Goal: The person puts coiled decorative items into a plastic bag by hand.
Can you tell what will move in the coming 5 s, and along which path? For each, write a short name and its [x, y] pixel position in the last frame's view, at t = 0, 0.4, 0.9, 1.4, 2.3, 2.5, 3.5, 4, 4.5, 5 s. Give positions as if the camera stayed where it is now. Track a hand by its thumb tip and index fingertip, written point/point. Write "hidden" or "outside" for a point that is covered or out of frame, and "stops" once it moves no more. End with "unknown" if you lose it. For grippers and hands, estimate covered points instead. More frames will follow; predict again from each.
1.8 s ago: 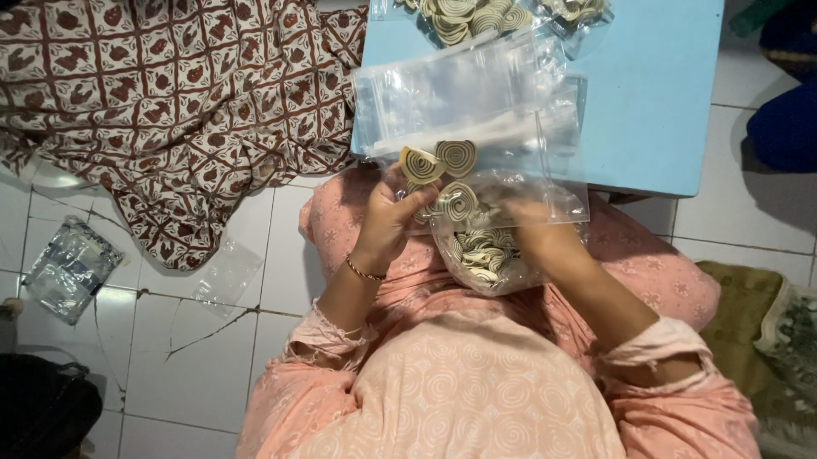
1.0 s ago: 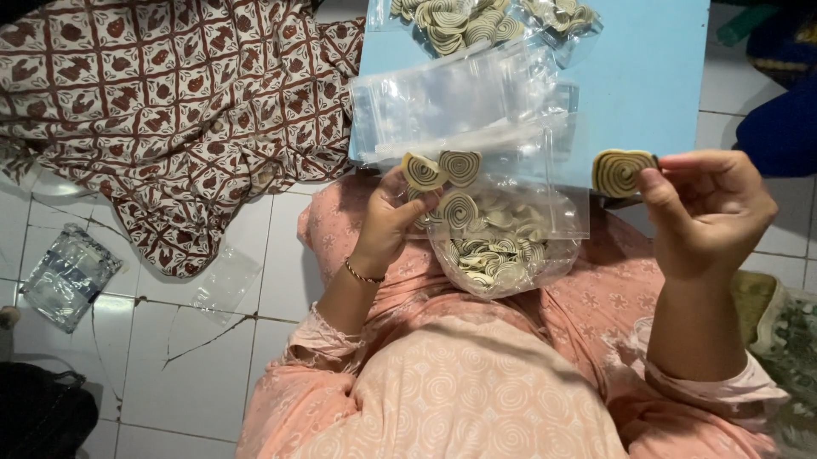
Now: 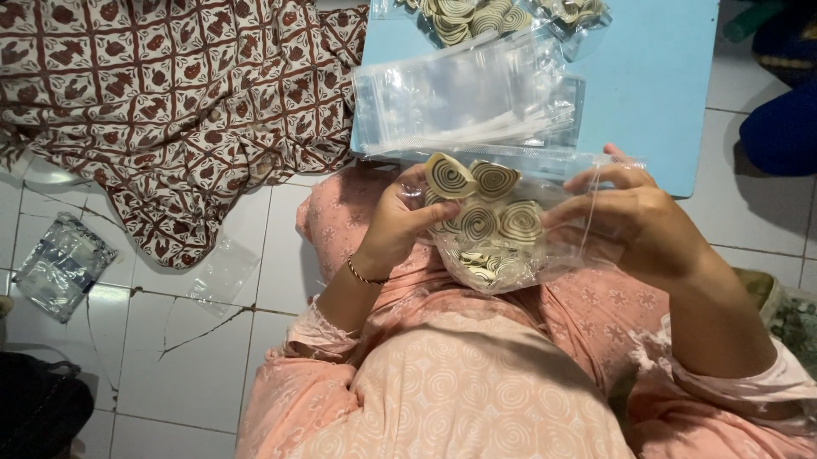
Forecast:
clear zip bag with spiral chips: [521, 204] [520, 211] [522, 216] [515, 210] [501, 175] [497, 173] [489, 171] [515, 212] stops
squarish spiral chip: [521, 222] [511, 227] [511, 227] [506, 219] [485, 199] [482, 199] [478, 198] [501, 228] [506, 229] [505, 236]
round spiral chip: hidden hidden hidden hidden hidden hidden [654, 196] [556, 234] [550, 220] [529, 204]
left hand: [457, 210]/[448, 172] [457, 210]/[452, 170] [462, 215]/[455, 178] [458, 207]/[448, 171] [440, 190]/[428, 158] [438, 190]/[426, 159] [434, 189]/[428, 162] [455, 212]/[449, 181] [452, 224]/[437, 149] [463, 222]/[449, 156]
right hand: [563, 242]/[553, 223] [560, 253]/[536, 237] [563, 259]/[536, 241] [556, 246]/[522, 215] [501, 238]/[499, 233] [509, 224]/[505, 215] [680, 194]/[684, 199] [580, 223]/[593, 215] [577, 221]/[591, 221] [564, 216]/[569, 208]

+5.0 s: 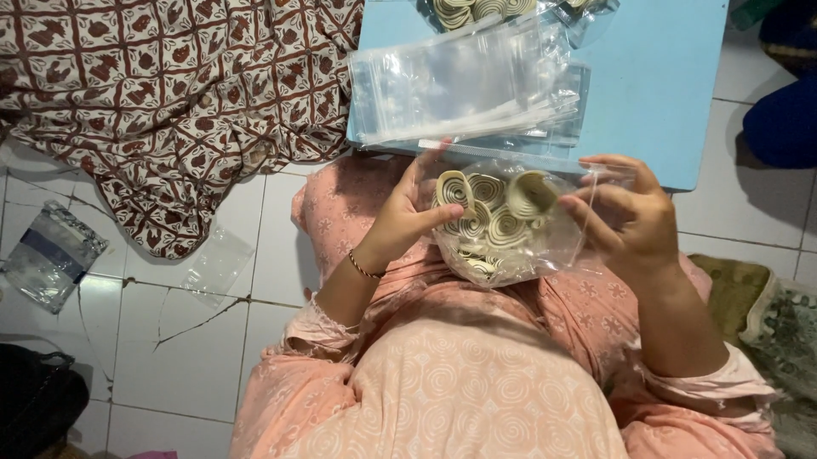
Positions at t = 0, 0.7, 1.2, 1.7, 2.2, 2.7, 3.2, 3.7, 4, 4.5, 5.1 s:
clear zip bag with spiral chips: [517, 207] [524, 212] [525, 214] [525, 205] [527, 162] [530, 180] [458, 150] [475, 162] [494, 181] [498, 186] [523, 213]
round spiral chip: [531, 194] [509, 205] [504, 191] [505, 207] [507, 191] [504, 179] [440, 149] [462, 166] hidden hidden hidden
left hand: [462, 211]/[448, 142] [467, 209]/[454, 152] [463, 205]/[446, 157] [467, 206]/[407, 118] [492, 202]/[478, 186] [509, 223]/[509, 168] [441, 178]/[430, 136] [462, 190]/[458, 138] [474, 215]/[467, 159] [474, 220]/[470, 170] [485, 239]/[492, 191]
right hand: [567, 206]/[572, 198] [554, 242]/[539, 218] [569, 217]/[553, 180] [565, 245]/[570, 184] [700, 185]/[699, 125] [544, 198]/[553, 161] [515, 231]/[508, 226] [511, 216]/[505, 210] [503, 211]/[500, 207] [520, 232]/[515, 221] [599, 217]/[598, 183]

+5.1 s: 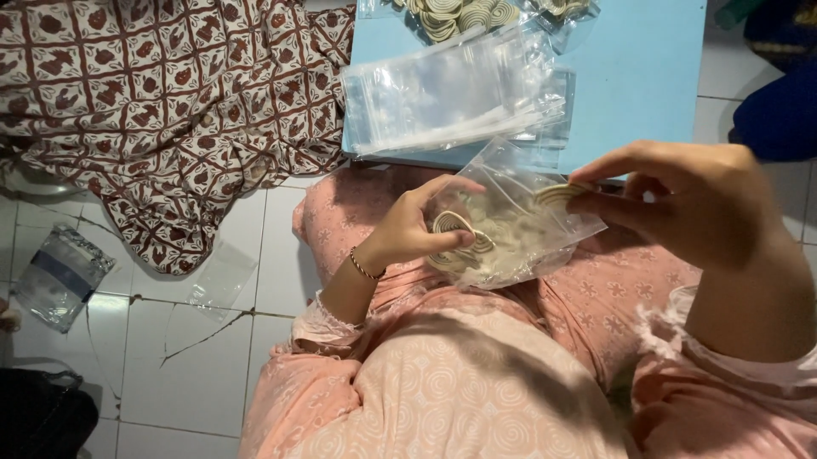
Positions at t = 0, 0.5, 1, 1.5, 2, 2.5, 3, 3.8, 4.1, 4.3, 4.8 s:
clear zip bag with spiral chips: [511, 214] [505, 219] [509, 212] [515, 211] [511, 203] [502, 215] [513, 165] [514, 175] [516, 177] [516, 177] [512, 185]
round spiral chip: hidden hidden hidden hidden hidden hidden [497, 155] [488, 168] stops
pale spiral chip: [559, 195] [517, 233] [513, 225] [531, 206] [540, 214] [531, 251] [532, 204] [515, 205] [512, 203] [509, 204] [498, 211]
left hand: [475, 240]/[481, 194] [476, 236]/[482, 189] [486, 224]/[495, 183] [483, 222]/[497, 184] [482, 218]/[498, 177] [481, 222]/[513, 188] [389, 159]/[451, 124] [449, 190]/[452, 153] [448, 191]/[453, 151] [450, 211]/[454, 171] [451, 207]/[452, 171]
right hand: [580, 214]/[578, 182] [565, 251]/[540, 224] [567, 254]/[533, 242] [609, 170]/[564, 212] [587, 220]/[574, 207] [566, 227]/[531, 235] [570, 200]/[558, 193] [565, 212]/[543, 210] [566, 211]/[541, 204] [562, 215]/[533, 195] [561, 233]/[524, 215]

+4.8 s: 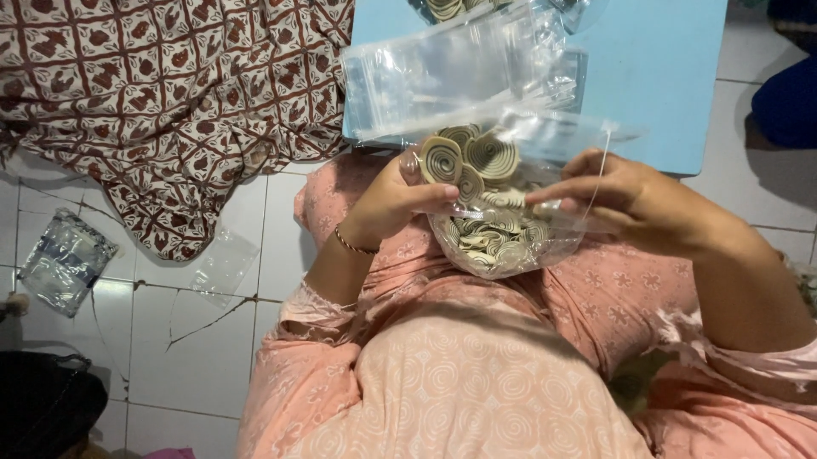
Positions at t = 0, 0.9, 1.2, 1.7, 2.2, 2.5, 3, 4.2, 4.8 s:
clear zip bag with spiral chips: [521, 172] [462, 142] [465, 148] [485, 168] [499, 194] [495, 194] [504, 198] [471, 162] [487, 176]
round spiral chip: [492, 156] [429, 138] [432, 147] [445, 159] [468, 177] [465, 175] [468, 174] [429, 146] [445, 154]
pale spiral chip: [506, 199] [460, 166] [462, 176] [474, 191] [485, 213] [486, 214] [493, 213] [462, 179] [473, 191]
oval spiral chip: hidden hidden hidden [574, 174] [514, 176] [500, 182] [502, 174] [461, 141] [478, 153]
left hand: [456, 195]/[458, 157] [410, 175]/[405, 137] [413, 184]/[405, 140] [422, 194]/[424, 147] [442, 207]/[442, 163] [441, 210]/[442, 168] [448, 210]/[447, 171] [418, 188]/[416, 157] [428, 196]/[431, 155]
right hand: [571, 222]/[532, 204] [469, 199]/[462, 196] [495, 211]/[491, 205] [599, 194]/[605, 176] [527, 199]/[535, 188] [528, 211]/[522, 203] [537, 204]/[521, 179] [463, 194]/[468, 192] [609, 178]/[605, 161]

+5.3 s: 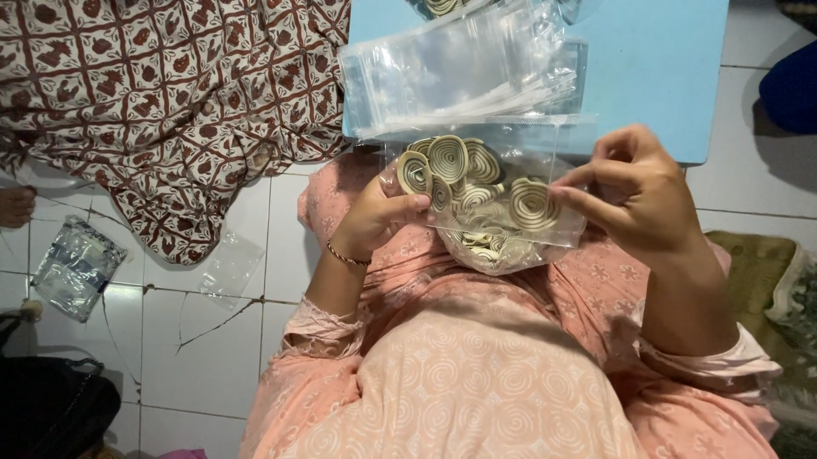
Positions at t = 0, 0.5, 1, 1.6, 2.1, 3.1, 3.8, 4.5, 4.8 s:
clear zip bag with spiral chips: [489, 181] [496, 184] [502, 187] [509, 194] [509, 193] [509, 195] [512, 191] [476, 152] [477, 153]
round spiral chip: [447, 158] [459, 163] [464, 170] [469, 170] [473, 172] [476, 175] [478, 170] [436, 140] [437, 142]
pale spiral chip: [475, 199] [485, 204] [489, 208] [500, 212] [502, 212] [503, 219] [505, 213] [468, 176] [469, 178]
oval spiral chip: [480, 163] [492, 169] [497, 173] [500, 179] [503, 180] [503, 186] [505, 181] [464, 143] [466, 145]
wavy spiral chip: [534, 204] [532, 207] [542, 175] [545, 203] [550, 179] [539, 178] [533, 183] [490, 135] [492, 138]
left hand: [428, 203]/[430, 160] [437, 208]/[441, 171] [442, 217]/[443, 187] [445, 218]/[449, 173] [447, 220]/[451, 179] [452, 221]/[455, 184] [453, 215]/[456, 180] [425, 187]/[416, 156] [426, 188]/[417, 156]
right hand: [559, 199]/[562, 184] [547, 201]/[557, 188] [555, 175]/[578, 170] [551, 229]/[555, 175] [558, 227]/[565, 186] [562, 190]/[577, 179] [564, 214]/[548, 194] [498, 196]/[490, 189] [514, 213]/[515, 213]

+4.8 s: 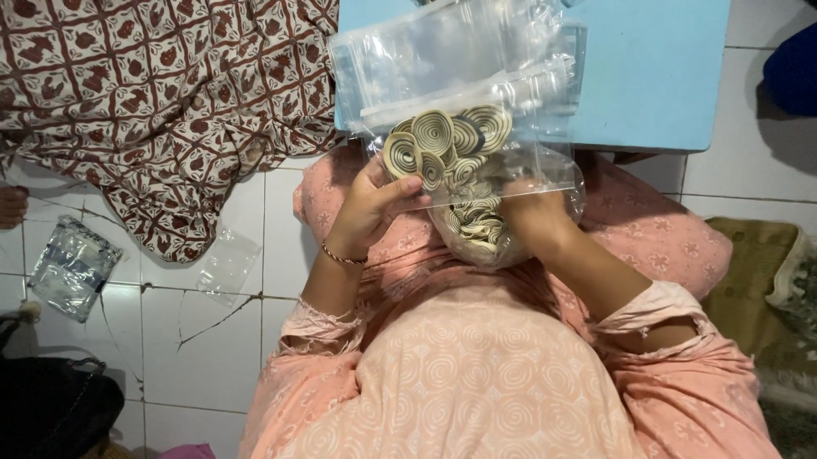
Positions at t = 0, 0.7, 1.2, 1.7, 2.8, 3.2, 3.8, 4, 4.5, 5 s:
clear zip bag with spiral chips: [472, 143] [480, 145] [471, 138] [484, 155] [492, 170] [490, 172] [497, 172] [495, 175] [500, 175] [465, 153]
round spiral chip: [431, 133] [436, 136] [422, 127] [439, 141] [454, 149] [454, 152] [458, 151] [452, 151] [457, 150] [416, 133]
pale spiral chip: [465, 170] [469, 175] [457, 166] [472, 179] [477, 200] [472, 205] hidden hidden hidden hidden
oval spiral chip: [461, 135] [467, 138] [453, 130] [469, 143] [482, 161] [481, 161] [485, 159] [479, 159] [485, 156] [444, 134]
wavy spiral chip: [488, 128] [494, 132] [481, 122] [499, 138] [514, 163] [509, 162] [510, 159] [501, 154] [511, 151] [470, 126]
oval spiral chip: hidden hidden [598, 171] [578, 156] [527, 202] [516, 207] [507, 205] [501, 203] [500, 209] [467, 179]
left hand: [421, 181]/[411, 147] [425, 184]/[417, 147] [412, 181]/[411, 156] [424, 191]/[422, 157] [429, 201]/[431, 160] [430, 201]/[432, 162] [434, 203]/[436, 167] [433, 203]/[433, 171] [434, 204]/[438, 168] [403, 188]/[403, 155]
right hand: [512, 203]/[513, 203] [514, 193]/[511, 190] [602, 166]/[594, 142] [584, 148]/[593, 133] [566, 207]/[552, 192] [563, 212]/[526, 186] [555, 209]/[531, 189] [551, 203]/[520, 185] [556, 213]/[529, 204] [591, 169]/[581, 165]

